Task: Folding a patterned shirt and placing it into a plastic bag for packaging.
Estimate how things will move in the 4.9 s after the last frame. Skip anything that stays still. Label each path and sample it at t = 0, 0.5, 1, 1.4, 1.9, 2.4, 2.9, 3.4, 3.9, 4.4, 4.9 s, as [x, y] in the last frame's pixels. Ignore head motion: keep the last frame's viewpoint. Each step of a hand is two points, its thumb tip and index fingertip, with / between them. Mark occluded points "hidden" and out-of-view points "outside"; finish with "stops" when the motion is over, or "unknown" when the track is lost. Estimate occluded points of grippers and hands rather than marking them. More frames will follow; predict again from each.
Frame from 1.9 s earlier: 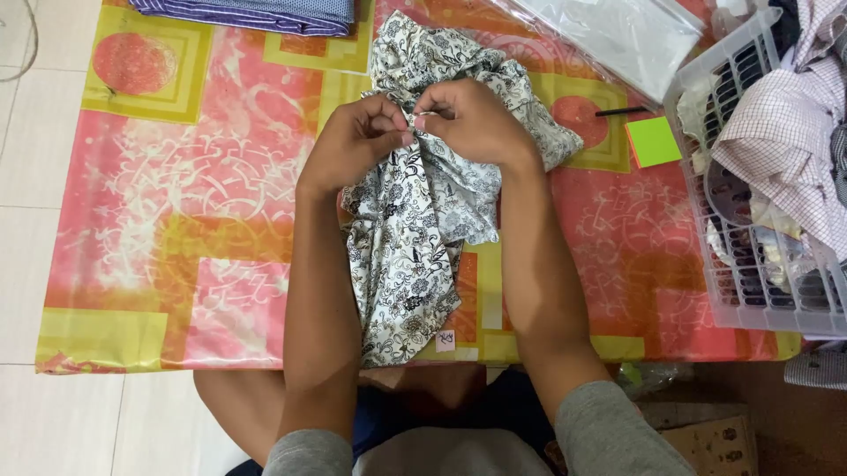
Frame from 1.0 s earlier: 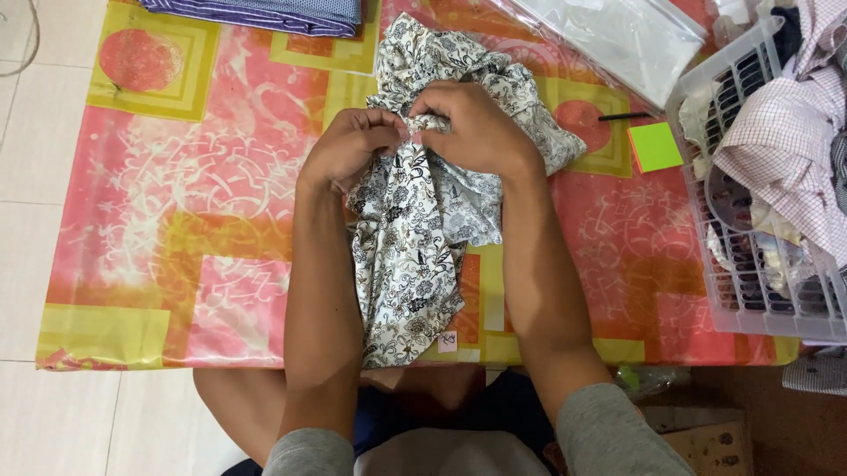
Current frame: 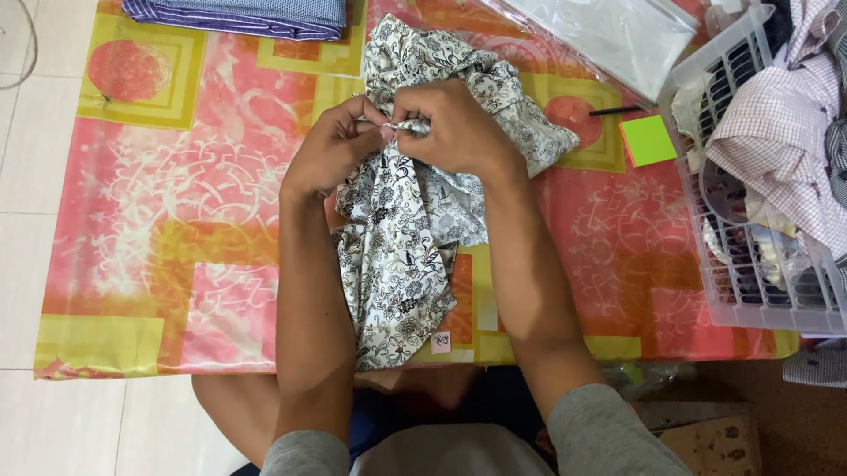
left hand: [392, 133]/[383, 135] [382, 145]/[375, 142] [393, 138]/[393, 146] [396, 133]/[393, 149] [390, 127]/[395, 133] [402, 147]/[404, 132] [402, 142]/[402, 125] [387, 132]/[385, 122] [384, 77]/[378, 67] [402, 171]/[397, 177] [404, 190]/[401, 186]
right hand: [399, 136]/[400, 130] [396, 129]/[393, 129] [397, 129]/[383, 125] [410, 125]/[397, 126] [435, 141]/[404, 138] [418, 143]/[401, 131] [414, 143]/[407, 128] [477, 141]/[470, 136] [440, 156]/[435, 167] [415, 130]/[422, 155] [401, 145]/[411, 163]

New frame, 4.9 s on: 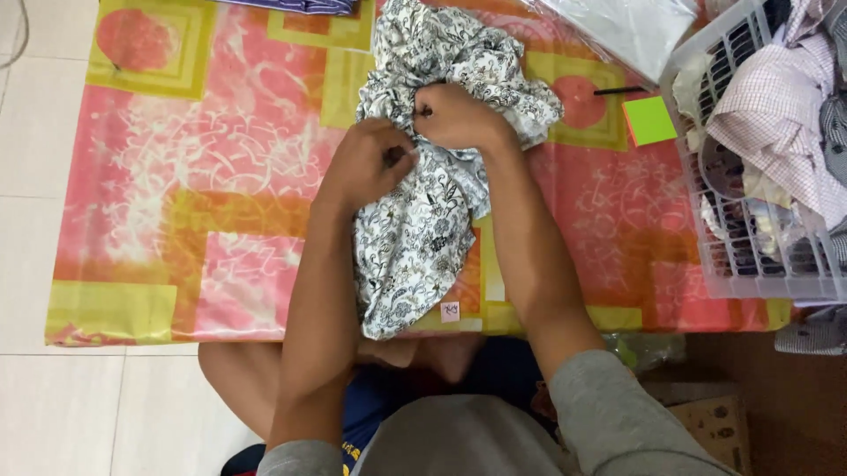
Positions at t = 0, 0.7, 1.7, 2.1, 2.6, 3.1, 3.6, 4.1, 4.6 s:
black and white floral shirt: [426, 163] [434, 166] [432, 164] [431, 166] [435, 166] [433, 162] [434, 161] [435, 161] [445, 159]
left hand: [416, 158]/[414, 154] [418, 134]/[409, 133] [410, 140]/[411, 145] [409, 140]/[409, 149] [416, 140]/[410, 125] [414, 137]/[424, 129] [424, 144]/[429, 130] [413, 138]/[419, 131] [422, 138]/[422, 137]
right hand: [413, 114]/[422, 133] [434, 133]/[433, 138] [426, 131]/[424, 131] [420, 142]/[422, 133] [421, 142]/[421, 132] [425, 137]/[424, 134] [430, 136]/[428, 132] [425, 144]/[420, 137] [478, 98]/[479, 130]

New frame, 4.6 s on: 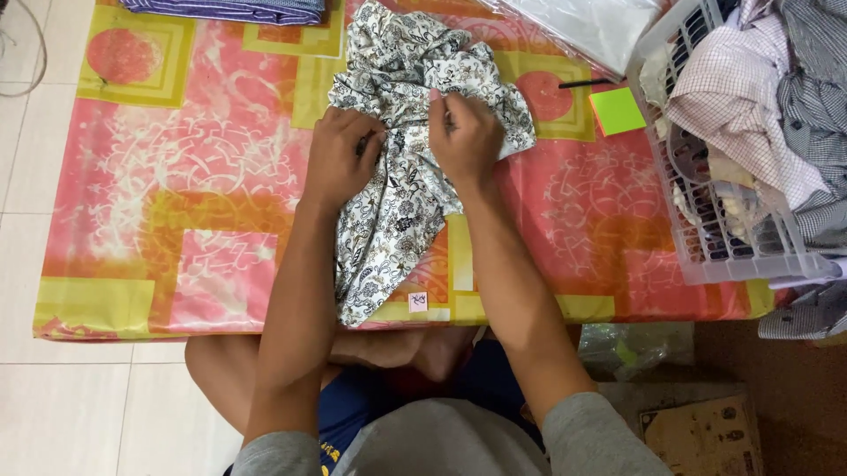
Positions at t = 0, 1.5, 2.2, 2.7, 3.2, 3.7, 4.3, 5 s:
black and white floral shirt: [408, 153] [407, 153] [372, 162] [350, 181] [370, 221] [348, 196] [341, 237] [289, 147]
left hand: [384, 134]/[385, 134] [337, 117]/[355, 107] [312, 125]/[276, 87] [301, 124]/[295, 95] [306, 106]/[298, 109] [132, 86]/[140, 48] [384, 172]/[388, 167] outside
right hand: [433, 93]/[438, 124] [520, 82]/[498, 89] [386, 154]/[372, 134] [311, 231]/[301, 235] [412, 272]/[417, 249] [455, 233]/[453, 156] [394, 291]/[387, 279] [475, 151]/[470, 128]

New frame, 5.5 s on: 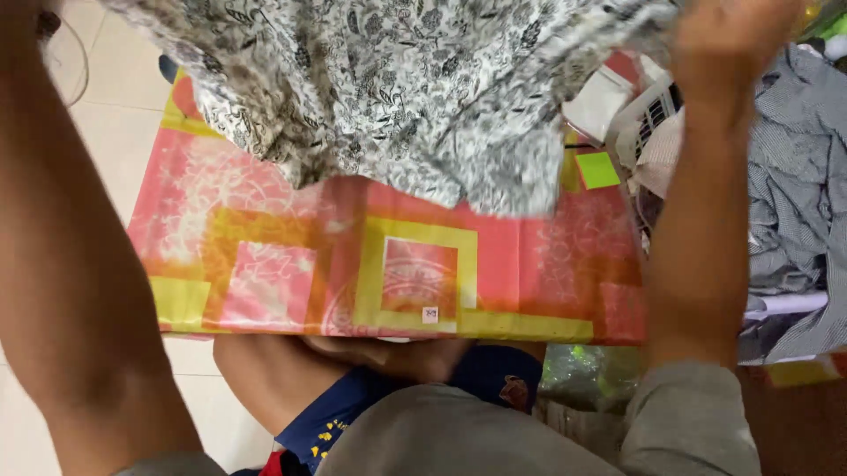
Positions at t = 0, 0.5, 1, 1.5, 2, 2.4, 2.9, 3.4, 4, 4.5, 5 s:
black and white floral shirt: [390, 86] [407, 238] [413, 239] [380, 198] [375, 192] [377, 192] [379, 214] [377, 224] [380, 208] [381, 185] [440, 152]
right hand: [710, 29]/outside [580, 346]/[568, 316] [533, 165]/[570, 132] [624, 130]/[633, 125] [547, 211]/[596, 196] [573, 287]/[571, 276] [635, 288]/[630, 283] [596, 315]/[597, 297] [480, 287]/[476, 282] [542, 259]/[554, 260] [696, 233]/[722, 206]

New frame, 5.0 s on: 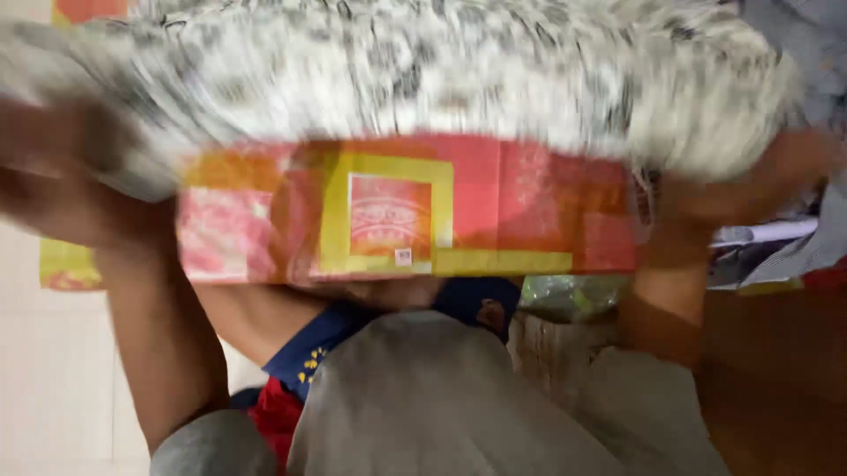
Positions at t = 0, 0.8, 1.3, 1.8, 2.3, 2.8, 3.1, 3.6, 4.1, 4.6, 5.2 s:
black and white floral shirt: [397, 73] [358, 178] [336, 180] [350, 178] [359, 180] [367, 144] [372, 145] [375, 147] [373, 128] [352, 148] [338, 153]
right hand: [686, 166]/[720, 133] [552, 297]/[552, 268] [580, 74]/[573, 48] [596, 98]/[585, 87] [676, 122]/[667, 116] outside outside/[626, 8] [587, 36]/[590, 38] outside [451, 165]/[467, 115] [448, 157]/[468, 118]

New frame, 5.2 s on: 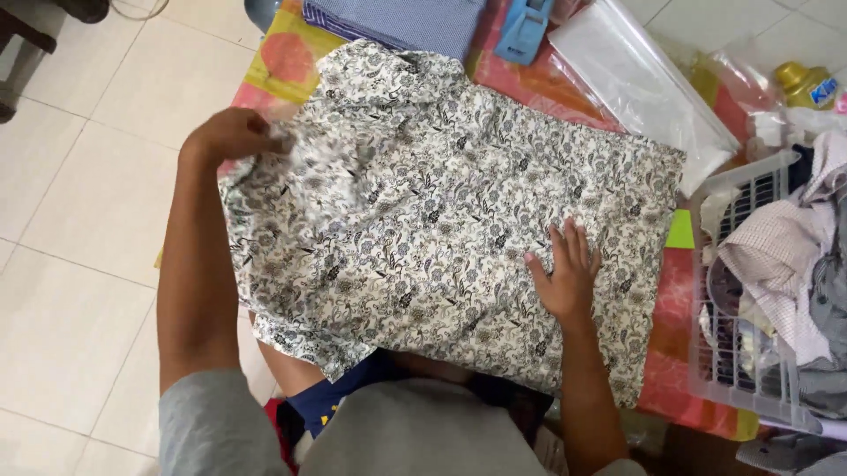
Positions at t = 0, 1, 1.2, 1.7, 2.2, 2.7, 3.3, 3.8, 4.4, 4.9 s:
left hand: [285, 144]/[259, 152] [395, 215]/[378, 165] [400, 218]/[379, 159] [390, 202]/[364, 153] [456, 246]/[443, 194] [454, 238]/[441, 192] [384, 176]/[385, 164] [384, 173]/[385, 171] [387, 179]/[385, 176] [393, 183]/[384, 163]
right hand: [528, 253]/[554, 223] [594, 270]/[643, 258] [623, 305]/[647, 325] [646, 314]/[667, 311] [504, 237]/[525, 199] [595, 199]/[622, 187] [422, 59]/[402, 45] outside [348, 120]/[355, 92] [496, 225]/[510, 193]

